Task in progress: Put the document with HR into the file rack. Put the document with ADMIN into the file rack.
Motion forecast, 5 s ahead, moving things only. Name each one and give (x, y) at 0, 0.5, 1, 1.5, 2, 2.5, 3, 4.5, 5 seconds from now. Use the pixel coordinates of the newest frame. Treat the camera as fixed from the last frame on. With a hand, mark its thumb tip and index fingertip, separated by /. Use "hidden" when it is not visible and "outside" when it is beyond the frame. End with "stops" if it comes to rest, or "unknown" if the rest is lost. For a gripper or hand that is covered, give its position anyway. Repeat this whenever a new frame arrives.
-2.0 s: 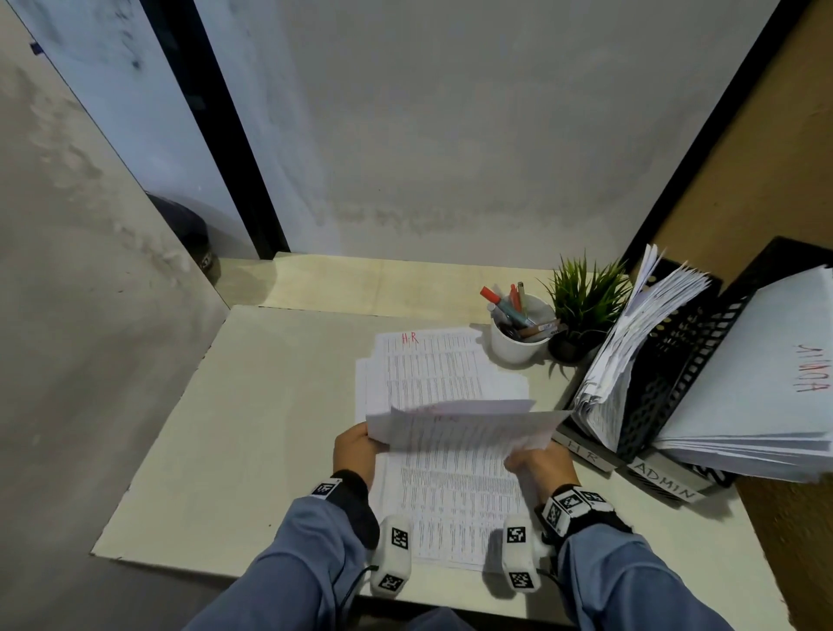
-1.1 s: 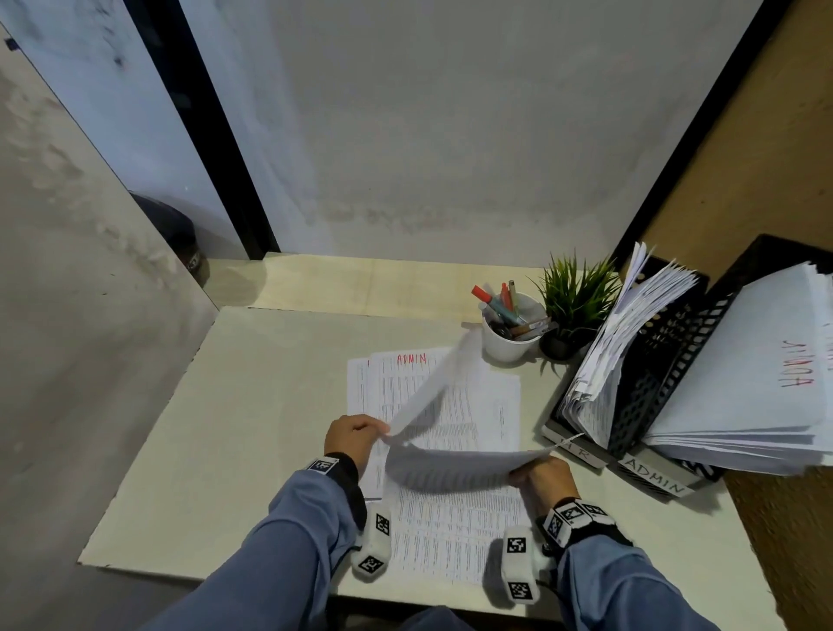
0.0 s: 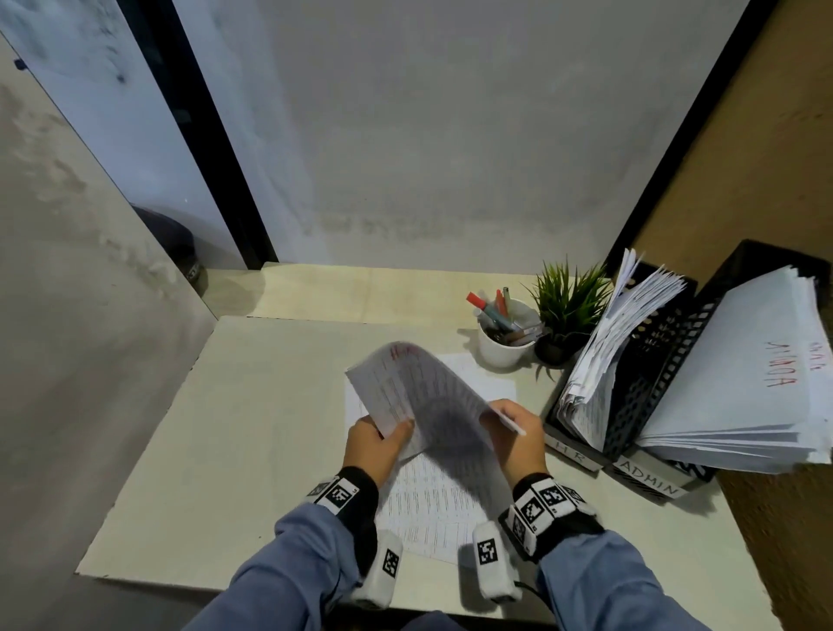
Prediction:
printed sheets marked HR: (436, 410) (522, 271) (637, 322) (616, 334) (633, 332) hidden hidden hidden hidden
printed sheets marked ADMIN: (432, 501) (432, 501) (432, 501) (432, 501) (432, 501) (432, 501) (437, 445) (451, 505) (452, 480)
left hand: (411, 418)/(410, 417) (480, 267)/(484, 275) (604, 287)/(606, 294) (620, 329)/(591, 312) (632, 313)/(626, 316) (408, 417)/(392, 405) (391, 448)/(381, 450) (374, 454)/(381, 465) (373, 458)/(384, 454)
right hand: (490, 413)/(483, 419) (584, 342)/(652, 340) (655, 338)/(656, 342) (611, 345)/(618, 332) (632, 329)/(640, 324) (498, 442)/(500, 452) (480, 470)/(486, 463) (501, 490)/(497, 472) (521, 471)/(520, 456)

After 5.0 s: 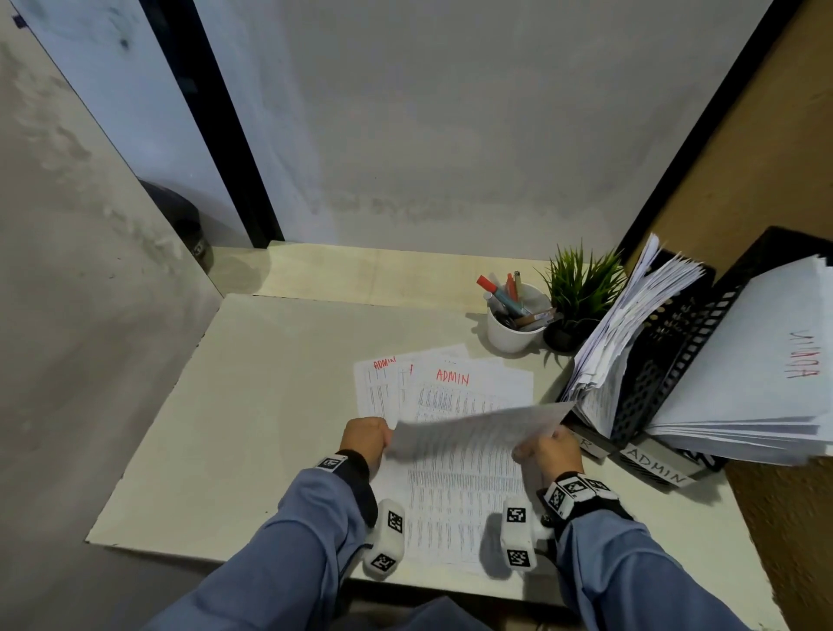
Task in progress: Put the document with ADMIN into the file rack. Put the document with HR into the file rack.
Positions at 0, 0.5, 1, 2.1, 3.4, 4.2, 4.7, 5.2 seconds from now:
printed sheets marked ADMIN: (462, 462) (464, 460) (455, 450) (533, 327) (763, 336) (778, 335) stops
printed sheets marked HR: hidden hidden (465, 423) (465, 423) (465, 423) (465, 423) (447, 439) (463, 451)
left hand: (379, 438)/(390, 435) (409, 425)/(396, 425) (387, 439)/(398, 432) (499, 351)/(473, 382) (734, 419)/(722, 377) (397, 427)/(379, 416) (401, 438)/(391, 434) (402, 437)/(398, 435)
right hand: (527, 456)/(526, 441) (532, 459)/(521, 443) (526, 448)/(520, 449) (636, 341)/(634, 315) outside (512, 446)/(510, 430) (498, 463)/(510, 454) (521, 451)/(521, 442)

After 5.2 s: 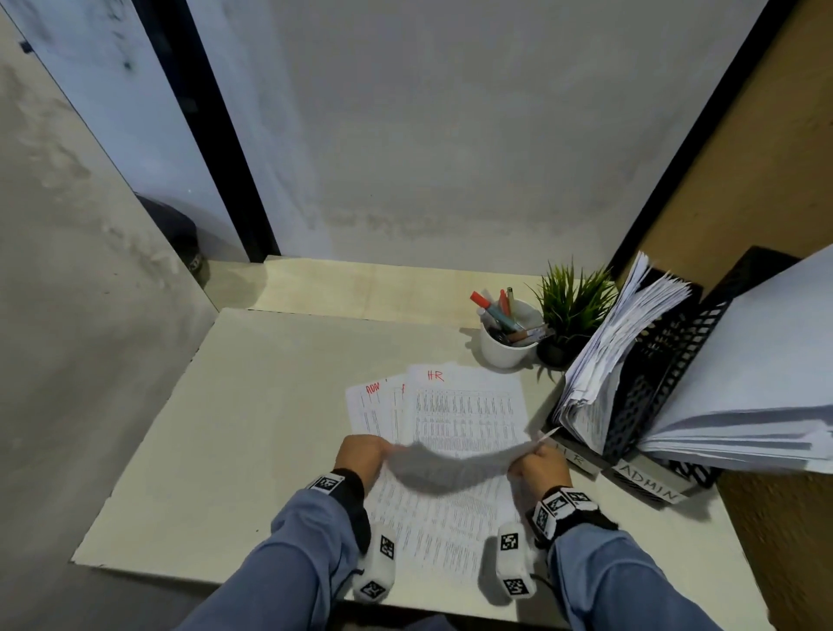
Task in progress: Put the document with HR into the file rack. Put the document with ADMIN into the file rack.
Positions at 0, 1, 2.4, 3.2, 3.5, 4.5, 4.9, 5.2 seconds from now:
printed sheets marked HR: (456, 468) (452, 449) (546, 294) (630, 340) (610, 343) hidden hidden hidden
printed sheets marked ADMIN: (370, 410) (370, 410) (370, 410) (370, 410) (370, 410) (445, 455) stops
left hand: (396, 453)/(391, 451) (382, 459)/(399, 458) (500, 295)/(498, 285) (653, 313)/(617, 339) (550, 323)/(539, 347) (393, 451)/(398, 441) (355, 421)/(358, 415) (369, 424)/(377, 419)
right hand: (514, 468)/(515, 458) (514, 461)/(511, 447) (584, 356)/(604, 369) (625, 351)/(627, 346) (629, 323)/(638, 306) (476, 450)/(508, 443) (522, 448)/(524, 437) (505, 438)/(504, 423)

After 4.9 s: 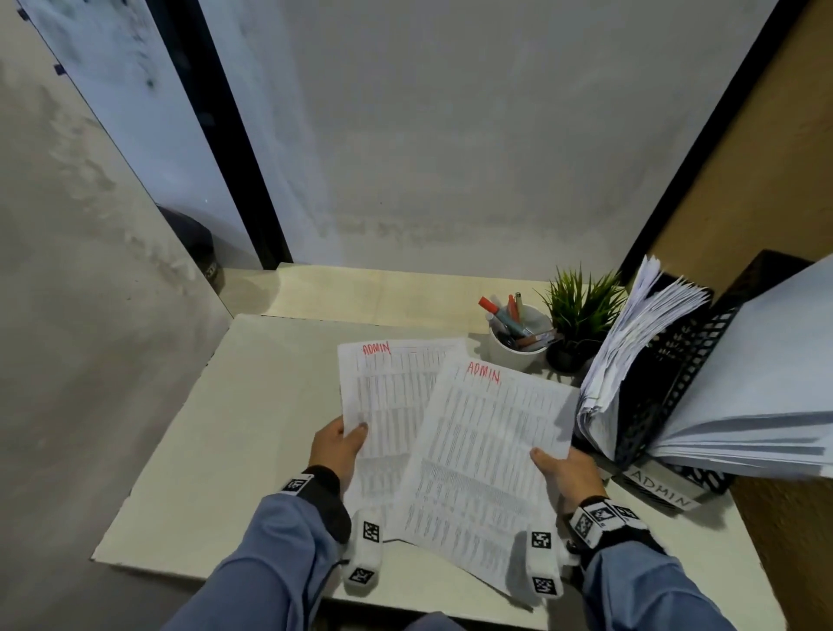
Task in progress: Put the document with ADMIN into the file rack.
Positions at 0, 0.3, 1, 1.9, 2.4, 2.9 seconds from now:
printed sheets marked ADMIN: (449, 455) (455, 455) (498, 406) outside outside outside
left hand: (365, 425)/(368, 418) (378, 428)/(387, 422) (424, 419)/(426, 412) (787, 334)/(825, 284) (784, 380)/(812, 316) (749, 440)/(737, 370)
right hand: (531, 453)/(533, 442) (514, 443)/(513, 427) (513, 414)/(517, 405) (774, 400)/(789, 410) outside (824, 380)/outside

